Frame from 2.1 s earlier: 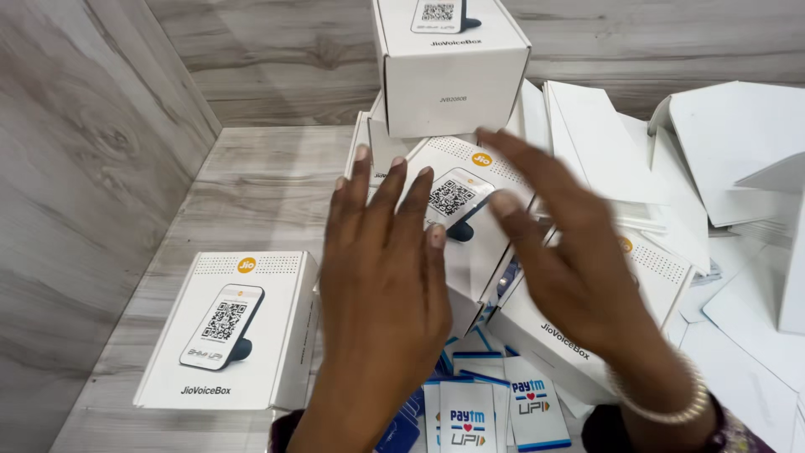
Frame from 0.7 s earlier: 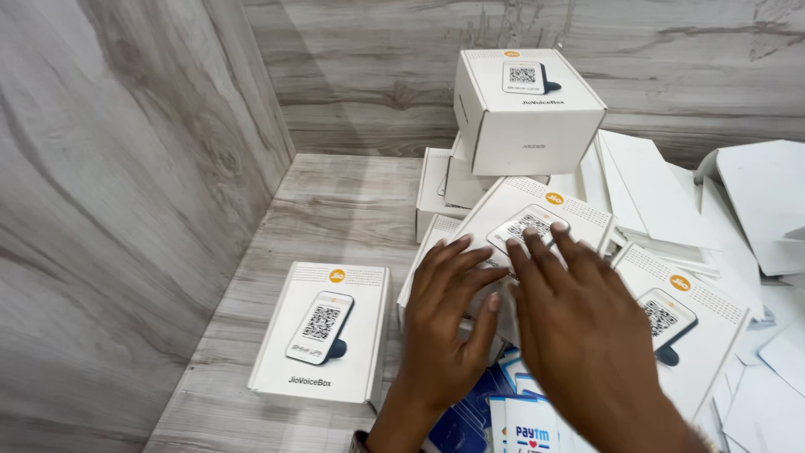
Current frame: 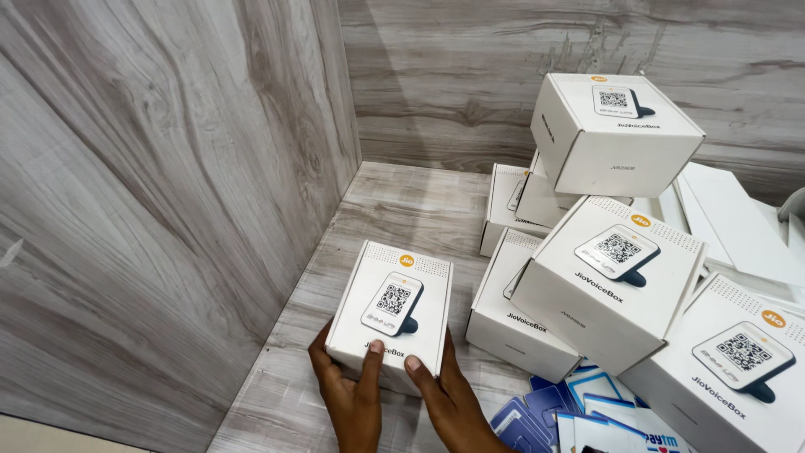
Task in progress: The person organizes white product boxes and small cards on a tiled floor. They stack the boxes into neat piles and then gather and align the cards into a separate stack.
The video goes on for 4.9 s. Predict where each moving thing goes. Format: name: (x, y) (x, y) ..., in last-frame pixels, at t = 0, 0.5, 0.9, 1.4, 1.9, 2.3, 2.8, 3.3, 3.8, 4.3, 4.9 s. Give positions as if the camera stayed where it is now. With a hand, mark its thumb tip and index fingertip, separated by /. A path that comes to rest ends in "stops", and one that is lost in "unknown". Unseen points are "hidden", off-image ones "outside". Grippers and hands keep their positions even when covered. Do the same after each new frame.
white JioVoiceBox box: (391, 315) (360, 214) (366, 172) (368, 157) (375, 154) stops
white JioVoiceBox box: (608, 279) (608, 279) (608, 279) (608, 279) (608, 279) (608, 279) (618, 273) (617, 268) (648, 278) (550, 310) (352, 262)
left hand: (373, 343)/(340, 325) (368, 246)/(313, 248) (368, 217)/(343, 217) (362, 215)/(356, 205) (376, 252)/(375, 251) (454, 258)/(448, 248) (596, 295)/(519, 244) outside/(648, 440) (585, 327)/(510, 270) (472, 348)/(419, 324) (329, 273)/(280, 276)
right hand: (407, 355)/(434, 319) (379, 254)/(404, 238) (390, 226)/(404, 211) (388, 232)/(394, 205) (399, 340)/(393, 302) (548, 338)/(547, 331) (610, 362)/(640, 255) (604, 354)/(627, 252) (599, 343)/(694, 245) (519, 406)/(579, 278) (366, 319)/(377, 255)

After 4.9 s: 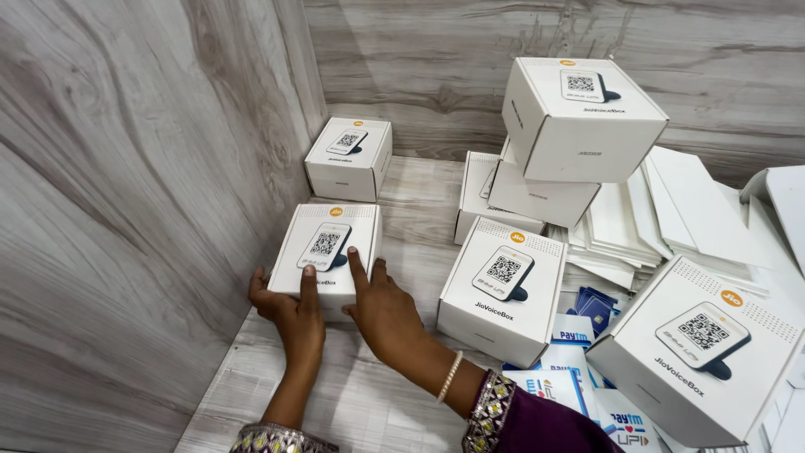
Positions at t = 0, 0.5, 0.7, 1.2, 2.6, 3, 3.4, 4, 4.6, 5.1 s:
white JioVoiceBox box: (326, 255) (312, 212) (316, 215) (307, 221) (307, 221) (307, 221) (307, 221) (307, 221) (315, 205) (328, 209)
white JioVoiceBox box: (502, 287) (502, 287) (502, 287) (503, 275) (369, 227) (329, 170) (330, 130) (332, 116) (346, 115) (346, 115)
left hand: (309, 270)/(262, 275) (325, 259)/(279, 255) (327, 258)/(279, 254) (400, 280)/(399, 276) (330, 268)/(311, 248) (331, 215)/(287, 181) (323, 191)/(296, 136) (332, 183)/(299, 134) (354, 246)/(288, 260) (380, 250)/(342, 228)
right hand: (347, 314)/(356, 250) (333, 261)/(346, 209) (341, 263)/(353, 209) (459, 301)/(463, 259) (394, 306)/(432, 209) (347, 222)/(350, 166) (349, 173)/(350, 124) (360, 166)/(361, 107) (357, 239)/(368, 213) (445, 190)/(448, 177)

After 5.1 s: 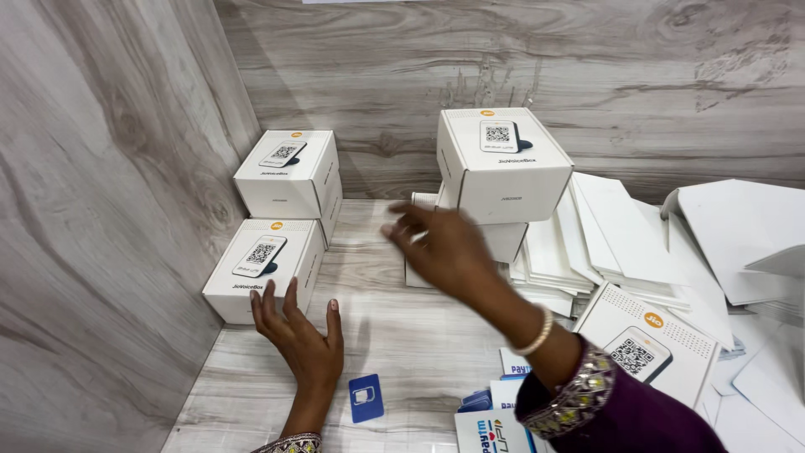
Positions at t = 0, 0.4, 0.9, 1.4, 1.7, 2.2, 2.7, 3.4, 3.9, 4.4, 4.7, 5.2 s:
white JioVoiceBox box: (502, 162) (501, 158) (508, 173) (413, 220) (285, 257) (251, 236) stops
white JioVoiceBox box: (493, 237) (493, 237) (493, 237) (493, 237) (493, 237) (493, 237) (493, 237) (487, 200) (450, 214) (452, 214) (362, 173) (252, 144)
left hand: (333, 300)/(290, 280) (482, 239)/(440, 190) (492, 214)/(441, 174) (414, 271)/(342, 250) (290, 296)/(210, 307) (290, 290)/(223, 284) (290, 290)/(221, 285) (470, 238)/(422, 203) (431, 241)/(398, 242) (421, 237)/(405, 226) (335, 221)/(302, 194) (271, 222)/(240, 192)
right hand: (392, 235)/(397, 221) (556, 154)/(555, 160) (562, 178)/(544, 182) (460, 245)/(476, 200) (321, 280)/(347, 232) (281, 303)/(276, 251) (299, 306)/(281, 254) (514, 212)/(526, 201) (495, 222)/(501, 207) (484, 217)/(482, 218) (413, 188)/(416, 172) (315, 230)/(278, 186)

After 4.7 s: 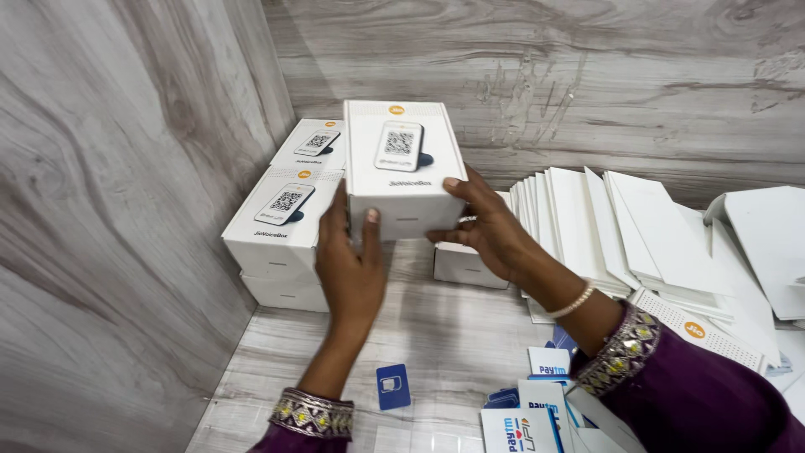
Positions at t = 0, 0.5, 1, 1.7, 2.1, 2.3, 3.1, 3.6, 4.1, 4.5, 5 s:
white JioVoiceBox box: (402, 167) (298, 134) (304, 113) (310, 108) stops
white JioVoiceBox box: (468, 255) (468, 255) (468, 255) (468, 255) (468, 255) (471, 232) (470, 252) (465, 244) (291, 198) (250, 170) (255, 172)
left hand: (374, 212)/(343, 184) (308, 209)/(281, 178) (299, 183)/(296, 161) (297, 232)/(294, 211) (287, 231)/(276, 206) (370, 257)/(363, 237) (436, 267)/(423, 262) (432, 264)/(411, 246) (269, 212)/(213, 203) (260, 200)/(188, 206) (260, 220)/(190, 212)
right hand: (449, 184)/(450, 168) (350, 219)/(318, 175) (347, 206)/(320, 159) (314, 262)/(341, 211) (356, 276)/(360, 247) (461, 247)/(466, 224) (502, 273)/(516, 254) (485, 291)/(502, 233) (341, 250)/(359, 176) (296, 244)/(325, 172) (296, 244)/(327, 198)

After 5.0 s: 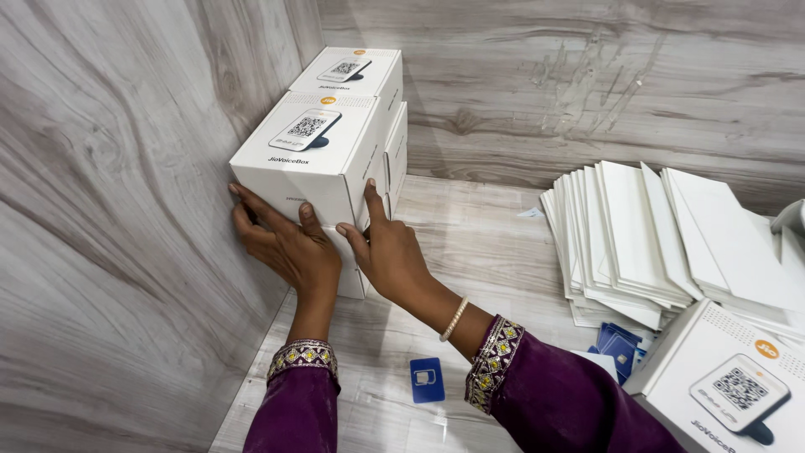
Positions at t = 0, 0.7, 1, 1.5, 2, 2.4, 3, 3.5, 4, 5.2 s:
white JioVoiceBox box: (727, 384) (727, 384) (738, 398) (731, 385) (543, 219) (329, 92) (326, 40) (316, 36) (312, 28) (312, 28)
left hand: (307, 204)/(234, 193) (640, 379)/(587, 334) (702, 428)/(635, 362) outside/(657, 325) (532, 321)/(463, 211) (329, 109)/(258, 67) (292, 84)/(273, 84) (288, 91)/(259, 72) (396, 227)/(396, 207) (541, 286)/(548, 291)
right hand: (342, 231)/(373, 183) (664, 295)/(672, 263) (788, 341)/outside (767, 340)/(774, 337) (572, 358)/(620, 188) (362, 124)/(381, 50) (338, 67)/outside (363, 124)/(371, 77) (514, 286)/(506, 268) (680, 273)/(764, 251)

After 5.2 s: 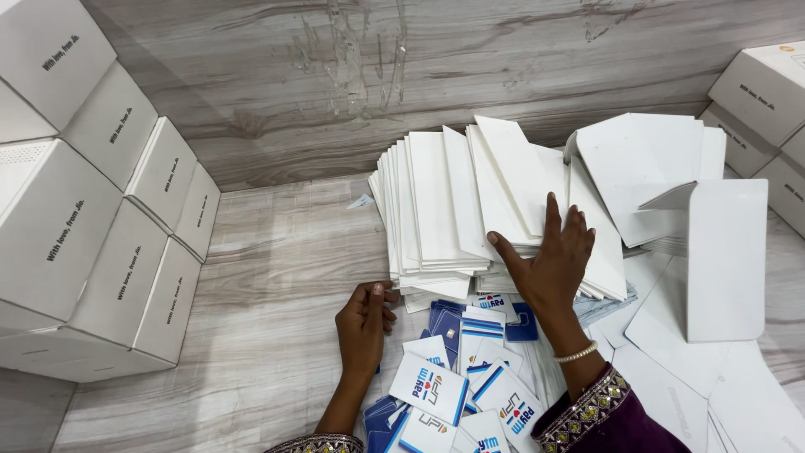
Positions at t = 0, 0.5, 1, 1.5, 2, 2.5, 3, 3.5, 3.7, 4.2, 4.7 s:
bunch of long white cards: (518, 176) (495, 187) (498, 185) (487, 195) (392, 268) (378, 239) (389, 256) (324, 228) (307, 219) (265, 258) (249, 247)
left hand: (379, 287)/(392, 288) (377, 288)/(391, 288) (377, 286)/(390, 285) (372, 286)/(385, 284) (350, 290)/(367, 274) (387, 314)/(363, 283) (370, 318)/(330, 291) (335, 309)/(298, 281) (321, 303)/(270, 270) (267, 313)/(231, 292) (254, 317)/(210, 303)
right hand: (493, 237)/(553, 197) (480, 238)/(516, 215) (488, 239)/(514, 211) (499, 256)/(490, 223) (414, 350)/(404, 314) (425, 324)/(452, 267) (403, 311)/(403, 283) (361, 305)/(364, 277) (345, 294)/(348, 255) (294, 332)/(296, 281) (260, 314)/(276, 275)

